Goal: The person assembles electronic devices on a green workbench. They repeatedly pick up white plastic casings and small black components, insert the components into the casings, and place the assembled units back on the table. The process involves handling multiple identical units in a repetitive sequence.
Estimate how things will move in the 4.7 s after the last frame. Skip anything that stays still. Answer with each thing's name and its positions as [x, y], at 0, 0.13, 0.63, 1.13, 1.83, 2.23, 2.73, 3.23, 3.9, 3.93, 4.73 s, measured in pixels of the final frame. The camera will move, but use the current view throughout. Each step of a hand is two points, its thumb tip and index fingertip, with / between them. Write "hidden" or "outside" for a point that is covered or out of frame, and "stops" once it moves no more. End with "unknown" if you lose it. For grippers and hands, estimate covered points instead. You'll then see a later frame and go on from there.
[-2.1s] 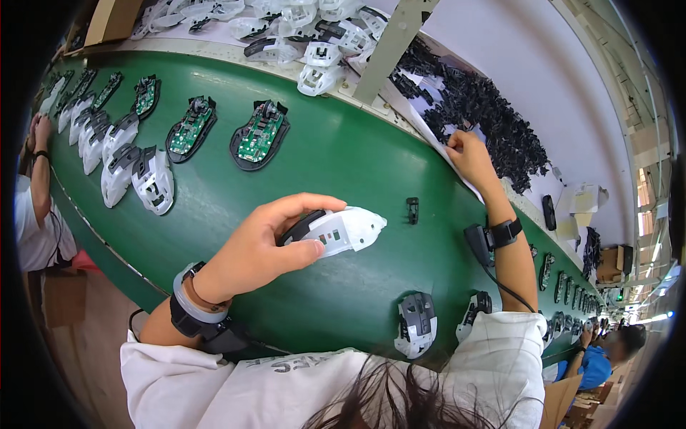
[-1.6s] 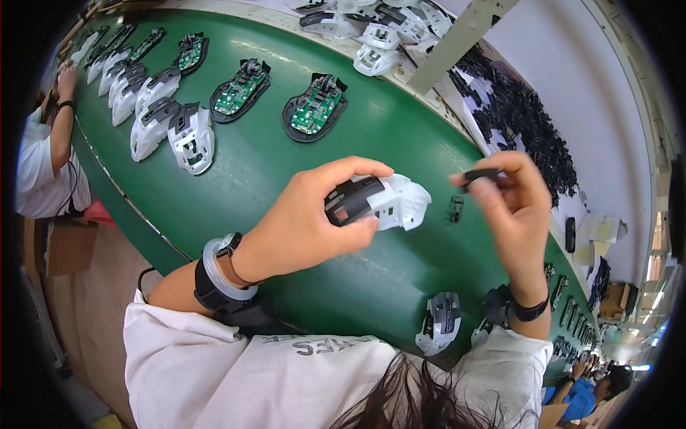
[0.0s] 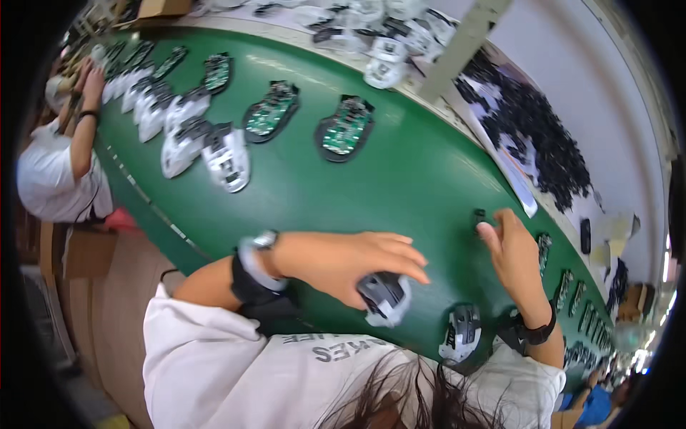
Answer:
white and gray mouse casing: [384, 297] [403, 311] stops
white and gray mouse casing: [226, 157] [226, 157] [226, 162] [353, 167] [345, 191] [354, 199] [332, 196] [366, 197] [345, 168] [347, 169] [327, 179]
small black plastic insert: [480, 219] [480, 219] [480, 219] [484, 229] [325, 187] [345, 199] [358, 199] [368, 199] hidden hidden hidden
black plastic side button: hidden hidden hidden hidden hidden hidden hidden hidden [505, 153] [506, 154] [339, 185]
left hand: [362, 305]/[421, 275] [371, 304]/[431, 258] [232, 174]/[228, 142] [297, 123]/[355, 117] [323, 142]/[382, 149] [361, 202]/[388, 167] [356, 211]/[365, 181] [333, 206]/[371, 168] [350, 209]/[348, 143] [349, 211]/[348, 142] [346, 219]/[350, 158]
right hand: [476, 233]/[490, 221] [478, 224]/[490, 223] [479, 242]/[490, 208] [477, 244]/[479, 232] [386, 205]/[374, 189] [391, 218]/[379, 187] [352, 228]/[344, 210] [523, 145]/[523, 136] [503, 160]/[508, 153] [503, 160]/[508, 153] [351, 197]/[346, 185]

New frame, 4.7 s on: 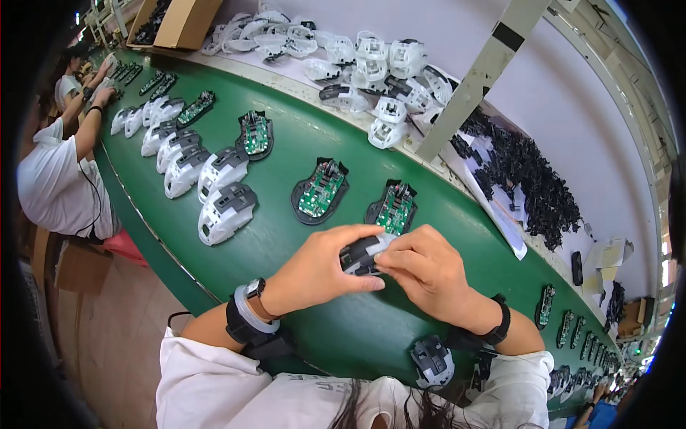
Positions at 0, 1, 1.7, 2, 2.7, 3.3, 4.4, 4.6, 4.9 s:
white and gray mouse casing: [368, 254] [365, 241] [399, 356] stops
white and gray mouse casing: [226, 212] [226, 212] [226, 212] [226, 212] [344, 252] [359, 267] [362, 253] [350, 253] [338, 257]
black plastic side button: [375, 258] [368, 245] hidden hidden hidden hidden hidden hidden hidden
small black plastic insert: hidden hidden hidden hidden [386, 260] [368, 273] [371, 252] [354, 250] [344, 256]
left hand: [380, 286]/[379, 232] [369, 258]/[353, 202] [358, 352]/[413, 310] [258, 246]/[267, 194] [332, 210]/[373, 210] [362, 224]/[396, 242] [361, 261]/[369, 233] [354, 261]/[367, 240] [345, 261]/[357, 254]
right hand: [385, 268]/[383, 260] [380, 260]/[383, 229] [483, 230]/[489, 217] [510, 203]/[515, 201] [406, 272]/[408, 256] [388, 281]/[386, 263] [385, 268]/[393, 253] [370, 278]/[369, 254] [369, 283]/[362, 253]

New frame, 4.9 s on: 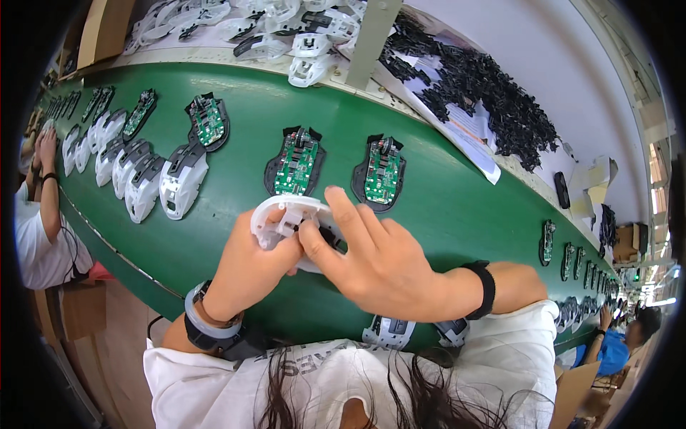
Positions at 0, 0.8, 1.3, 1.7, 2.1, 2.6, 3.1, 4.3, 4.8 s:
white and gray mouse casing: [295, 228] [287, 205] [295, 209] [285, 208] [280, 221] [288, 223] [322, 306] stops
white and gray mouse casing: [182, 180] [182, 180] [182, 180] [182, 180] [182, 180] [182, 180] [182, 180] [273, 212] [268, 220]
small black plastic insert: [301, 226] [279, 218] hidden hidden hidden hidden hidden hidden hidden
black plastic side button: hidden [435, 108] [335, 191] [309, 206] [312, 221] hidden hidden hidden hidden
small black plastic insert: hidden hidden hidden hidden hidden hidden [495, 143] [286, 220] [288, 212]
left hand: [303, 232]/[316, 219] [262, 225]/[304, 182] [302, 235]/[311, 177] [305, 259]/[314, 182] [305, 258]/[315, 187] [298, 253]/[274, 167] [278, 279]/[326, 243] [241, 167]/[305, 168] [249, 198]/[306, 171]
right hand: [334, 247]/[317, 219] [434, 118]/[438, 113] [360, 217]/[346, 198] [333, 226]/[316, 213] [337, 254]/[315, 233] [306, 265]/[309, 185] [502, 149]/[499, 140] [313, 230]/[300, 203] [299, 227]/[299, 211]

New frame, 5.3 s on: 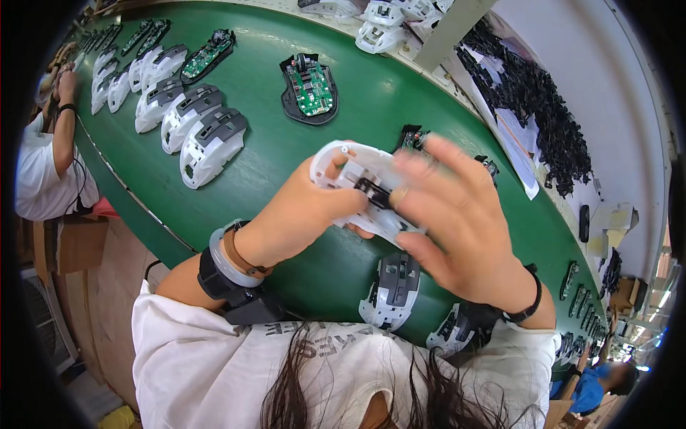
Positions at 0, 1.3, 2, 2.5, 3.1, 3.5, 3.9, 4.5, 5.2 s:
white and gray mouse casing: [367, 191] [367, 178] [365, 186] [355, 181] [334, 273] stops
white and gray mouse casing: [212, 147] [212, 147] [212, 147] [212, 147] [212, 147] [229, 149] [197, 160] [307, 172] [296, 209]
white and gray mouse casing: [190, 119] [190, 119] [190, 119] [190, 119] [190, 119] [190, 119] [186, 124] [288, 124] [288, 124]
black plastic side button: hidden hidden [401, 163] [370, 193] hidden hidden hidden hidden hidden
small black plastic insert: hidden hidden hidden hidden hidden [544, 167] [530, 181] [330, 185] [332, 215]
left hand: [367, 197]/[384, 158] [359, 223]/[365, 157] [368, 220]/[373, 158] [358, 222]/[369, 149] [299, 267]/[362, 205] [233, 180]/[232, 132] [223, 186]/[213, 123] [327, 127]/[380, 148] [332, 147]/[383, 183]
right hand: [398, 238]/[397, 200] [509, 110]/[509, 100] [440, 190]/[425, 165] [386, 203]/[401, 133] [435, 217]/[446, 179] [541, 172]/[542, 161] [534, 174]/[536, 164] [357, 195]/[357, 170] [361, 225]/[356, 199]

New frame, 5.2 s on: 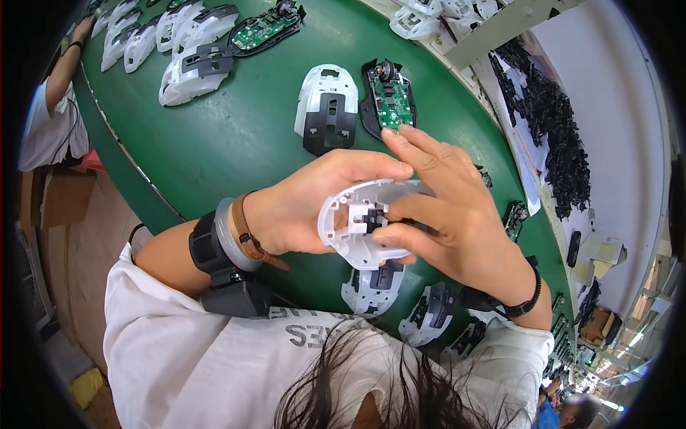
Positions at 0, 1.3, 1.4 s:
white and gray mouse casing: [373, 222] [376, 200] [376, 199]
small black plastic insert: [375, 220] [375, 201] [375, 200]
left hand: [392, 156]/[427, 197] [371, 210]/[389, 201] [372, 211]/[392, 200]
right hand: [400, 232]/[403, 208] [374, 232]/[391, 198] [377, 232]/[393, 198]

